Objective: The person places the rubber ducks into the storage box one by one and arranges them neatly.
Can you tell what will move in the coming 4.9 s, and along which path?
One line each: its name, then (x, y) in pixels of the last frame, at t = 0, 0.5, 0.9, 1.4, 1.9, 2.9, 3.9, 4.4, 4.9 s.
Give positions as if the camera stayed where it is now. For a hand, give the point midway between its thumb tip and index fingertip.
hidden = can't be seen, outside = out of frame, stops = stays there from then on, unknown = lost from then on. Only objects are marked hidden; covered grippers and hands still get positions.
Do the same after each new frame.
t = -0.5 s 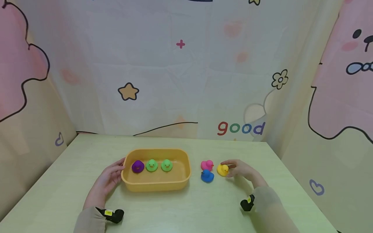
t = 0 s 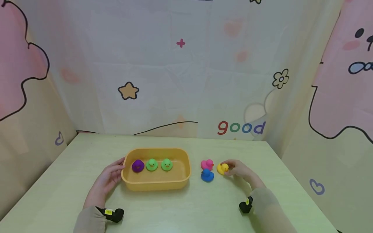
yellow rubber duck: (223, 169) (224, 164) (221, 159) (209, 150) (189, 144) (146, 161) (136, 176) stops
right hand: (222, 166) (223, 159) (219, 155) (209, 147) (189, 142) (150, 159) (140, 172) (144, 174) (151, 162)

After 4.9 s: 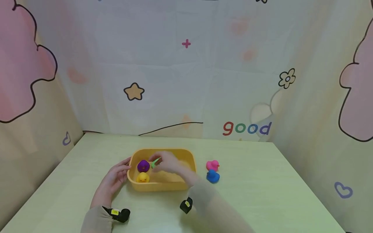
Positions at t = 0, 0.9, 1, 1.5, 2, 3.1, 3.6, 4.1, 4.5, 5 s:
pink rubber duck: (212, 166) (212, 166) (212, 166) (212, 166) (213, 165) (218, 160) (220, 162) stops
right hand: (156, 162) (211, 148) (213, 150) (214, 158) (213, 162) (217, 157) (218, 159) stops

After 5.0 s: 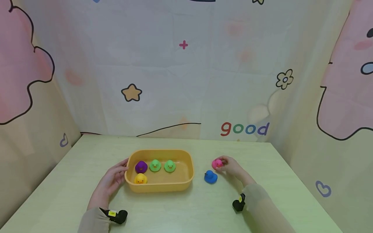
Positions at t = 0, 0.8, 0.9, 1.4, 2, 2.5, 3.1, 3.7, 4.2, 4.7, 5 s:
pink rubber duck: (217, 164) (221, 157) (221, 157) (220, 156) (208, 150) (190, 146) (166, 155) (157, 171) (155, 177) stops
right hand: (216, 161) (219, 154) (219, 154) (218, 153) (208, 147) (190, 144) (167, 153) (158, 168) (158, 173) (162, 173) (166, 166)

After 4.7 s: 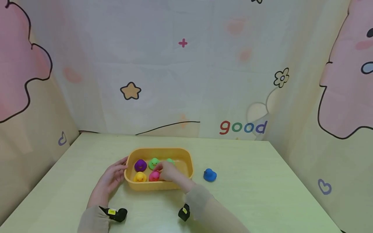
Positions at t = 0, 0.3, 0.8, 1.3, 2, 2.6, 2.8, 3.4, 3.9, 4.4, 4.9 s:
blue rubber duck: (210, 175) (210, 175) (210, 175) (210, 175) (210, 175) (214, 168) stops
right hand: (161, 172) (166, 164) (193, 153) (208, 161) (208, 169) (212, 164) (212, 163) (214, 166) (215, 167) (217, 161) (217, 158)

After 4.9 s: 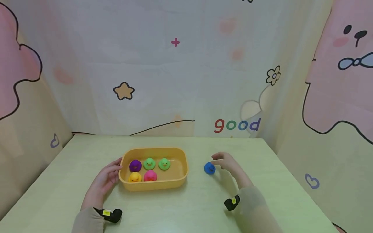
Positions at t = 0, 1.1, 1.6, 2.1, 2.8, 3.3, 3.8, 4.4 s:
blue rubber duck: (209, 168) (209, 167) (210, 158) (208, 154) (191, 149) (173, 156) (166, 168) (165, 174)
right hand: (212, 157) (208, 164) (210, 155) (207, 150) (192, 146) (174, 154) (168, 165) (167, 170)

